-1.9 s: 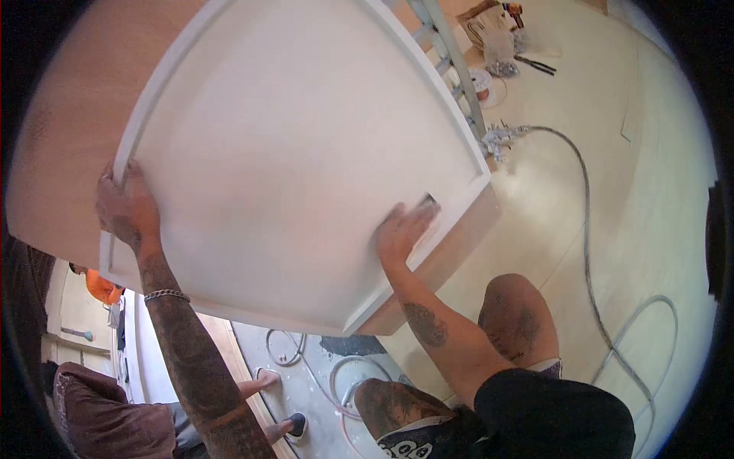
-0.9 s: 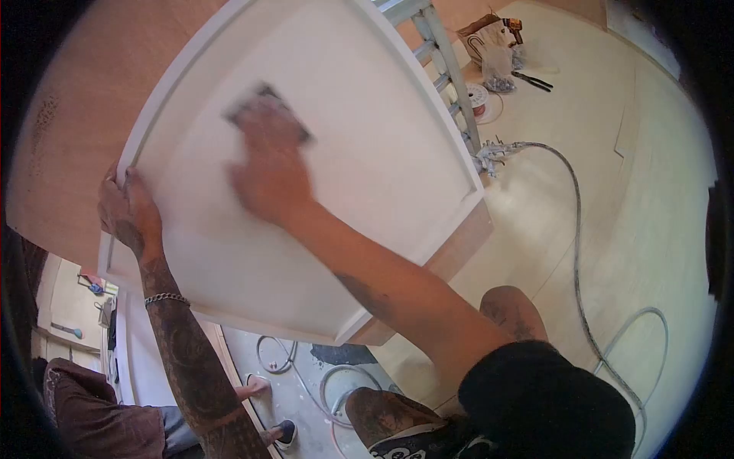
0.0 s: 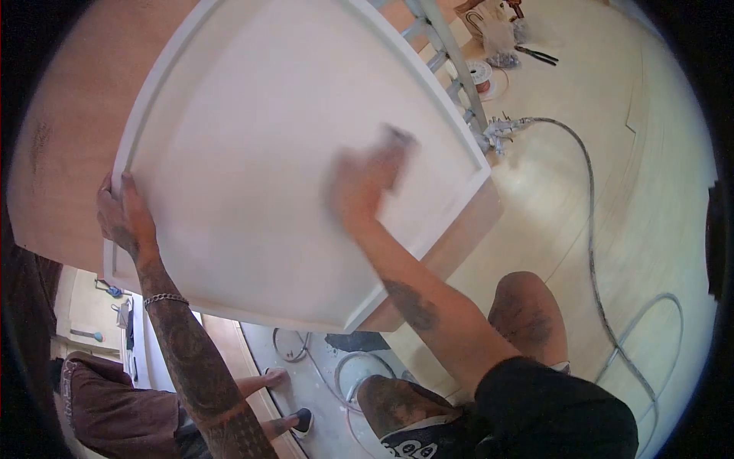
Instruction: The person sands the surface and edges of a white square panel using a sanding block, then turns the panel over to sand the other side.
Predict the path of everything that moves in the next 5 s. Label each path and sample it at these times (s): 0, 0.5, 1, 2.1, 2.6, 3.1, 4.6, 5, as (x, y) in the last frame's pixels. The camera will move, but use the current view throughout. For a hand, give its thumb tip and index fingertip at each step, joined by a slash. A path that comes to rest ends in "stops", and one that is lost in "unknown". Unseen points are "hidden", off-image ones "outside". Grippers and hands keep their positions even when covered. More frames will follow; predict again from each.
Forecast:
dark folded sandpaper: (396, 148) (431, 192) (407, 155) (284, 87) (216, 45) (306, 26) (440, 136) (155, 143)
left hand: (126, 173)/(112, 173) (128, 176)/(111, 180) (116, 200)/(98, 202) (110, 190)/(96, 196) (110, 182)/(96, 195) (111, 181)/(97, 196) (108, 190)/(93, 204) (105, 193)/(93, 204)
right hand: (342, 153)/(392, 142) (385, 195)/(419, 173) (366, 184)/(401, 150) (261, 151)/(266, 81) (189, 112)/(194, 35) (234, 61)/outside (404, 154)/(436, 122) (191, 194)/(137, 171)

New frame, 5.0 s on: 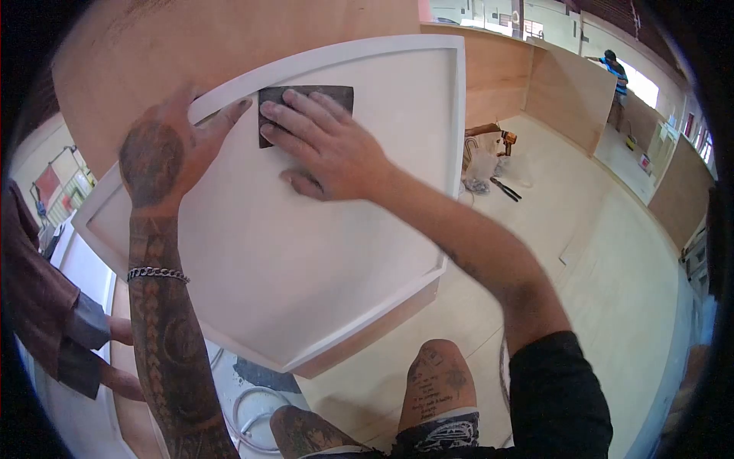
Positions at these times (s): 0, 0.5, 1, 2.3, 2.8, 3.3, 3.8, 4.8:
dark folded sandpaper: (305, 115) (276, 123) (283, 111) (387, 80) (422, 77) (397, 75) (287, 105) (360, 86)
left hand: (236, 105)/(199, 100) (237, 96)/(199, 99) (231, 89)/(200, 89) (222, 98)/(199, 106) (214, 96)/(196, 105) (215, 84)/(198, 92) (222, 80)/(199, 97) (225, 84)/(202, 93)
right hand: (293, 168)/(278, 119) (296, 171)/(266, 137) (273, 180)/(255, 118) (350, 105)/(381, 68) (395, 92)/(414, 61) (356, 92)/(381, 60) (250, 160)/(266, 105) (346, 123)/(348, 81)

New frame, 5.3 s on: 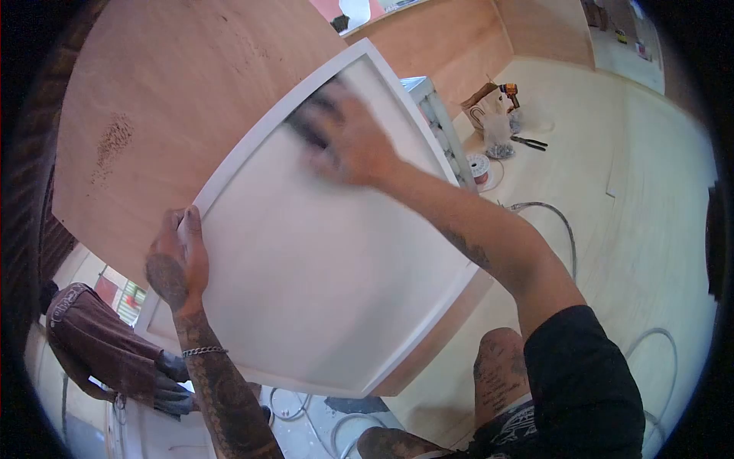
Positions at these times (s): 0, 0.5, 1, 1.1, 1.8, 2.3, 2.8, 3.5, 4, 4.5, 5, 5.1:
dark folded sandpaper: (321, 114) (335, 99) (346, 91) (323, 117) (345, 92) (345, 95) (344, 94) (319, 117) (287, 149) (340, 105) (352, 109) (324, 125)
left hand: (190, 209)/(183, 216) (190, 212)/(181, 218) (190, 214)/(183, 220) (190, 212)/(183, 219) (192, 216)/(182, 221) (190, 225)/(181, 230) (190, 217)/(181, 226) (190, 214)/(182, 222) (189, 218)/(180, 224) (182, 222)/(179, 225) (176, 233)/(173, 228) (173, 232)/(173, 231)
right hand: (307, 152)/(306, 116) (317, 133)/(322, 89) (329, 121)/(337, 84) (315, 159)/(309, 119) (333, 135)/(336, 90) (343, 129)/(341, 88) (341, 125)/(347, 83) (315, 150)/(320, 112) (277, 198)/(279, 151) (329, 134)/(335, 94) (333, 138)/(334, 98) (309, 163)/(316, 116)

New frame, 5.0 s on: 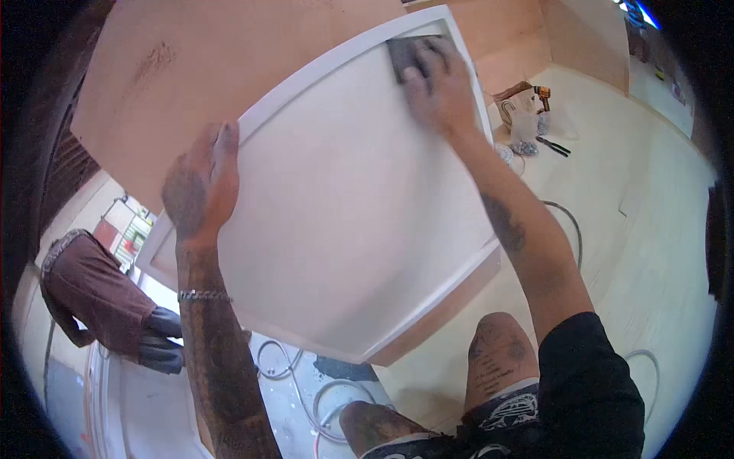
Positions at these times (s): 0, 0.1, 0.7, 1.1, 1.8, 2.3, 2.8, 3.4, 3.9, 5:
dark folded sandpaper: (415, 59) (388, 67) (376, 105) (402, 93) (413, 21) (419, 36) (373, 46) (409, 33) (352, 79) (176, 219)
left hand: (229, 125)/(220, 129) (226, 124)/(219, 131) (239, 127)/(226, 136) (239, 124)/(225, 132) (235, 127)/(224, 137) (236, 128)/(225, 134) (235, 121)/(227, 124) (234, 127)/(223, 132) (219, 155)/(212, 157) (131, 211)/(146, 200)
right hand: (393, 79)/(400, 47) (367, 97)/(382, 57) (392, 135)/(380, 99) (411, 117)/(418, 99) (430, 21)/(419, 25) (424, 20)/(416, 27) (364, 42)/(384, 43) (420, 16)/(417, 18) (324, 82)/(372, 66) (216, 251)/(167, 231)

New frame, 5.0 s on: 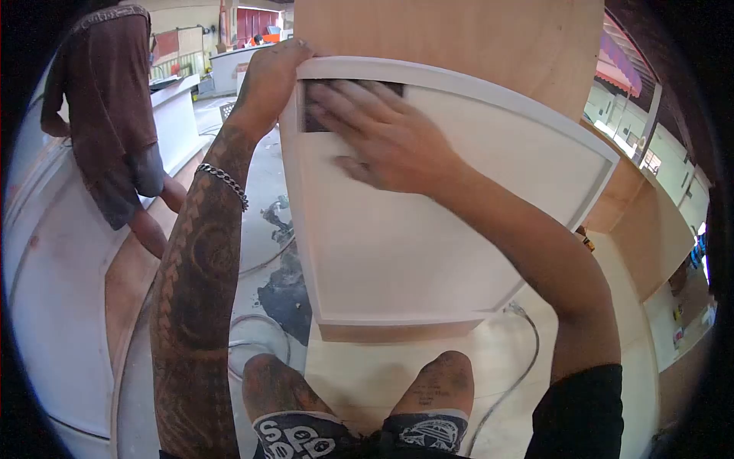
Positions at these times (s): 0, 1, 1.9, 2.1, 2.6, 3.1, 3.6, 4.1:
dark folded sandpaper: (351, 106) (506, 130) (488, 124) (445, 116) (488, 130) (515, 137) (558, 154) (551, 151)
left hand: (301, 50)/(317, 56) (307, 61)/(316, 57) (303, 68)/(308, 56) (310, 63)/(312, 63) (307, 67)/(317, 63) (302, 60)/(315, 62) (302, 72)/(311, 63) (283, 58)/(302, 62)
right hand: (354, 164)/(334, 106) (491, 176)/(489, 130) (485, 165)/(471, 122) (443, 163)/(423, 117) (481, 176)/(468, 130) (508, 178)/(499, 137) (544, 178)/(539, 144) (535, 177)/(531, 141)

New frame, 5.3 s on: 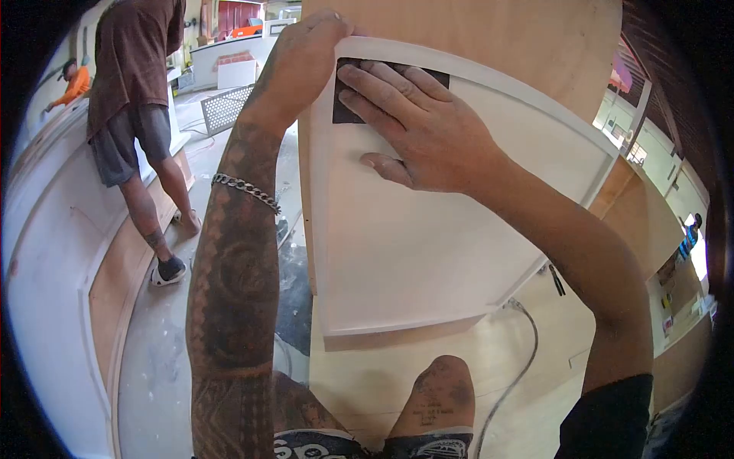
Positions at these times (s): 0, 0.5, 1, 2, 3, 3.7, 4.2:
dark folded sandpaper: (388, 92) (386, 94) (528, 210) (552, 120) (565, 124) (487, 89) (567, 131)
left hand: (340, 35)/(348, 33) (343, 31)/(359, 38) (347, 31)/(364, 40) (325, 28)/(347, 41) (338, 18)/(348, 38) (307, 24)/(313, 30) (322, 23)/(352, 32)
right hand: (389, 156)/(357, 95) (369, 142)/(345, 91) (540, 218)/(541, 210) (584, 120)/(553, 95) (558, 93)/(541, 93) (444, 40)/(504, 111) (551, 95)/(578, 135)

